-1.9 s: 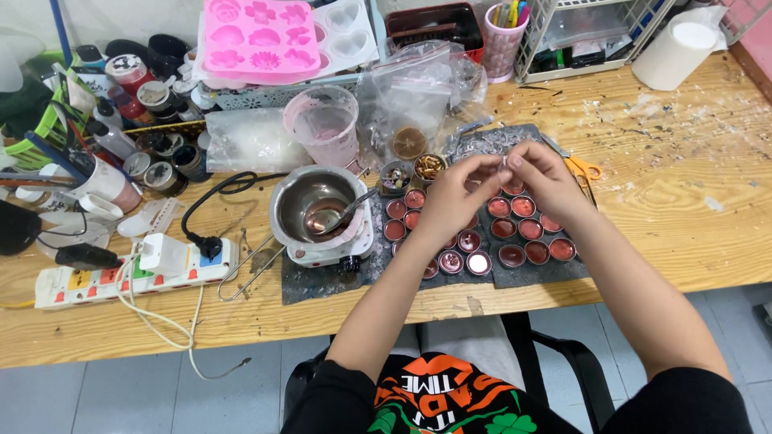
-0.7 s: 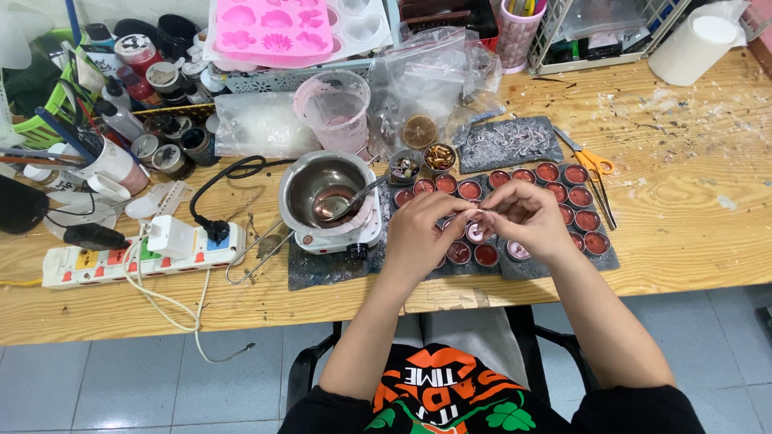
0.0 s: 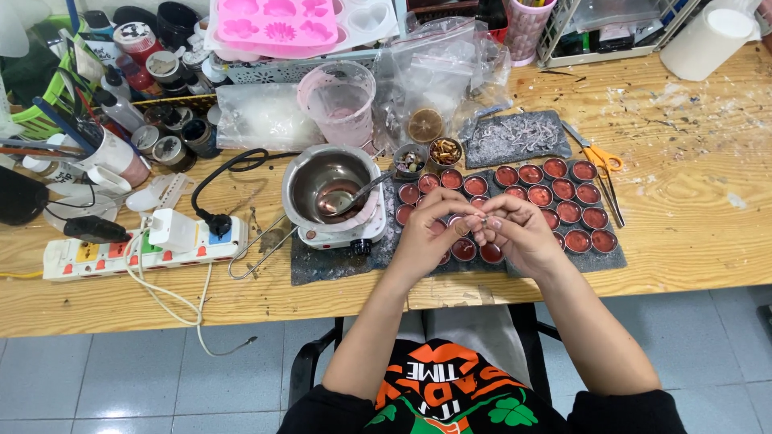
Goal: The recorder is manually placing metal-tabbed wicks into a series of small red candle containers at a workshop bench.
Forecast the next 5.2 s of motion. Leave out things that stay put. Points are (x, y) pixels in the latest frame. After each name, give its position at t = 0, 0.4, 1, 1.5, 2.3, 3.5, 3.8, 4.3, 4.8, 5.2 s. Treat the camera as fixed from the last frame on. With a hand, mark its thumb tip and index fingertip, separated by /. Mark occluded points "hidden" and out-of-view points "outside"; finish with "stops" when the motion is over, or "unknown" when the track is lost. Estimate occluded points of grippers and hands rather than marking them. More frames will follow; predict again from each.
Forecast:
small metal-tabbed wick: (481, 216) (474, 213) (474, 212) (472, 212) (469, 216) (458, 216) (452, 212) (438, 221) stops
left hand: (475, 224)/(476, 212) (474, 221)/(467, 212) (474, 221)/(467, 204) (472, 222)/(466, 202) (466, 225)/(466, 209) (454, 227)/(456, 202) (433, 233)/(435, 217) stops
right hand: (491, 221)/(482, 210) (485, 219)/(480, 202) (479, 218)/(477, 206) (478, 217)/(478, 206) (475, 223)/(475, 210) (466, 218)/(464, 208) (462, 217)/(458, 206) (444, 223)/(443, 217) stops

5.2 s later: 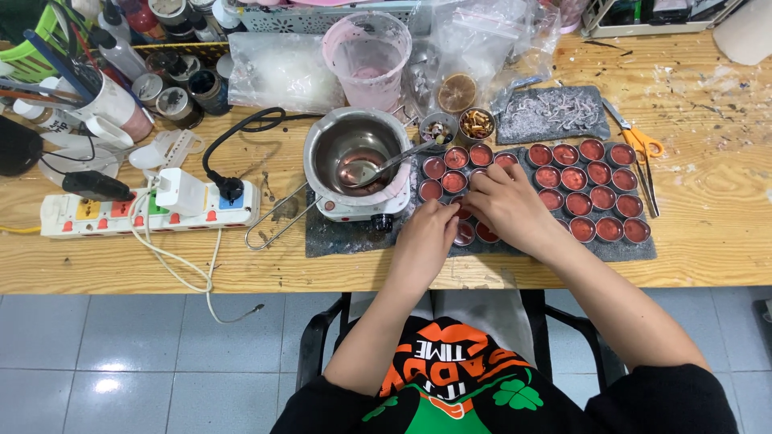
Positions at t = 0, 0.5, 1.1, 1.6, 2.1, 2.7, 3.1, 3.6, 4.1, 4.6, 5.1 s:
small metal-tabbed wick: (462, 207) (484, 208) hidden hidden hidden hidden hidden hidden hidden hidden hidden
small metal-tabbed wick: hidden hidden hidden hidden hidden (552, 89) (550, 120) (528, 172) (528, 190) (525, 198) (523, 203)
left hand: (455, 220)/(456, 206) (460, 223)/(457, 213) (490, 203)/(487, 187) (522, 139)/(519, 141) (521, 146)/(520, 148) (520, 146)/(518, 142) (556, 127)/(562, 90) (522, 181)/(531, 162) (523, 204)/(531, 184) (521, 211)/(526, 191) (520, 217)/(524, 201)
right hand: (467, 212)/(470, 203) (535, 179)/(528, 164) (597, 118)/(599, 107) (543, 115)/(538, 110) (545, 108)/(537, 106) (561, 92)/(565, 87) (564, 123)/(564, 119) (547, 192)/(546, 168) (543, 199)/(545, 189) (541, 207)/(548, 193) (544, 212)/(541, 199)

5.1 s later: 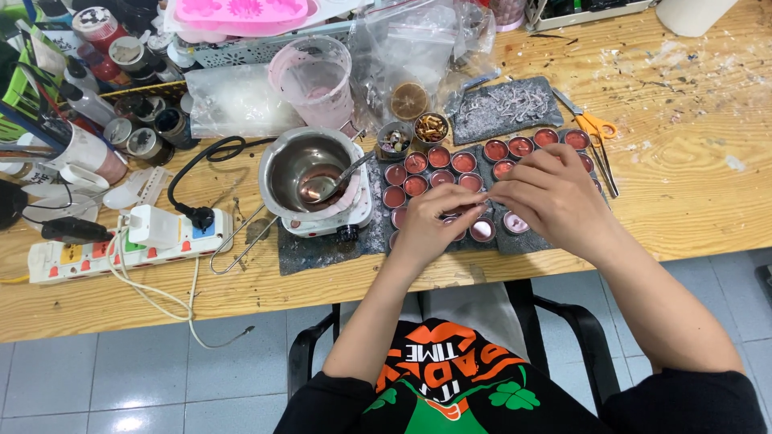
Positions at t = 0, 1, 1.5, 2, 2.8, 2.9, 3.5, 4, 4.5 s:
small metal-tabbed wick: (486, 197) (480, 216) (480, 215) (483, 230) stops
small metal-tabbed wick: hidden hidden hidden hidden hidden hidden (508, 132) (488, 151) (466, 157)
left hand: (481, 211)/(483, 195) (465, 231)/(475, 214) (465, 228)/(474, 212) (477, 188)/(476, 167) (482, 137)/(483, 131) (483, 135)/(483, 129) (504, 142)/(505, 116) (483, 163)/(485, 151) (463, 167)/(460, 158)
right hand: (500, 204)/(495, 191) (495, 231)/(487, 221) (493, 231)/(489, 222) (569, 143)/(570, 137) (516, 112)/(509, 110) (514, 105)/(510, 101) (516, 125)/(512, 129) (493, 158)/(487, 151) (475, 166)/(470, 151)

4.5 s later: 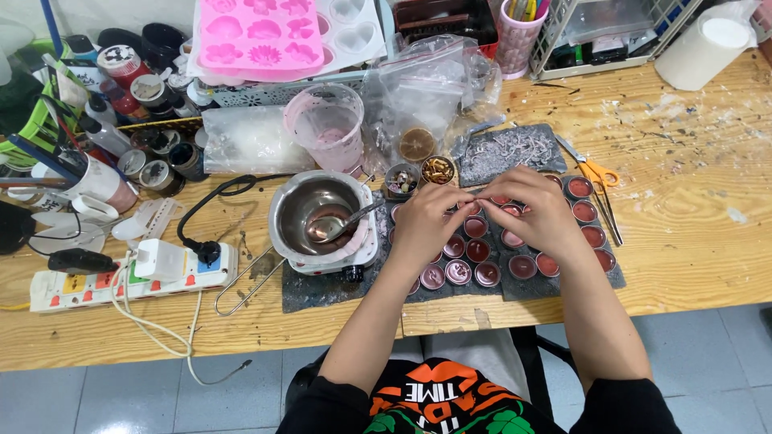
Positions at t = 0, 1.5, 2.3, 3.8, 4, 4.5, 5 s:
small metal-tabbed wick: (475, 198) (486, 197) (472, 216) (477, 242) stops
left hand: (473, 207)/(469, 199) (453, 207)/(452, 188) (461, 224)/(468, 213) (470, 220)/(478, 205) (484, 186)/(487, 171) (492, 166)/(491, 162) (492, 166)/(491, 160)
right hand: (484, 208)/(480, 194) (490, 205)/(490, 195) (483, 230)/(481, 222) (545, 147)/(544, 136) (520, 144)/(519, 136) (515, 137)/(518, 135) (513, 135)/(517, 136)

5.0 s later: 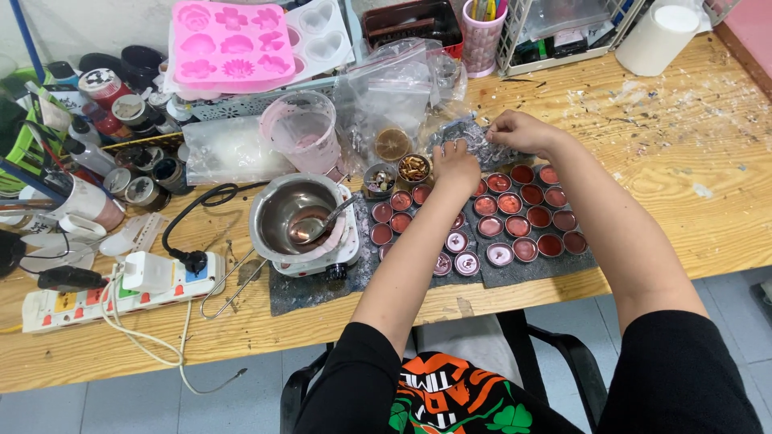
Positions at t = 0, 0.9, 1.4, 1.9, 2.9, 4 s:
small metal-tabbed wick: (487, 133) (488, 123) (479, 170) (454, 199) (436, 200) (435, 198)
left hand: (468, 171)/(467, 166) (466, 178)/(465, 168) (473, 191)/(468, 168) (454, 212)/(453, 195) (428, 209)/(431, 194) (434, 205)/(431, 196)
right hand: (486, 139)/(491, 140) (489, 127)/(487, 128) (486, 165)/(483, 172) (463, 199)/(467, 203) (447, 208)/(449, 196) (463, 192)/(459, 178)

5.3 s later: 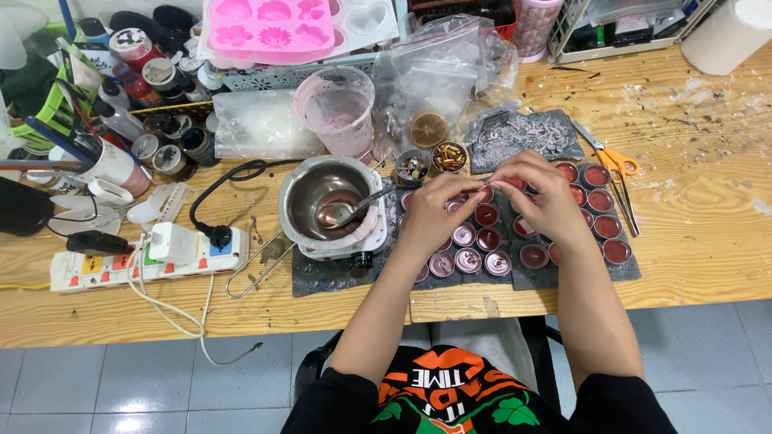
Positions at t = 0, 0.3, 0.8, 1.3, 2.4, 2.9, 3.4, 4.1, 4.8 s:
small metal-tabbed wick: (486, 183) (486, 184) (485, 184) (438, 228) (411, 237) stops
left hand: (483, 198)/(480, 183) (478, 199)/(480, 183) (477, 198)/(479, 180) (430, 255)/(434, 228) (412, 263)/(407, 236) (421, 255)/(422, 232) (406, 261)/(410, 235) (408, 272)/(418, 248) (412, 273)/(420, 250)
right hand: (495, 188)/(495, 179) (495, 188)/(496, 179) (494, 189)/(496, 178) (454, 227)/(452, 216) (429, 243)/(423, 233) (512, 181)/(509, 171) (533, 169)/(533, 159) (465, 260)/(460, 246) (454, 259)/(446, 250)

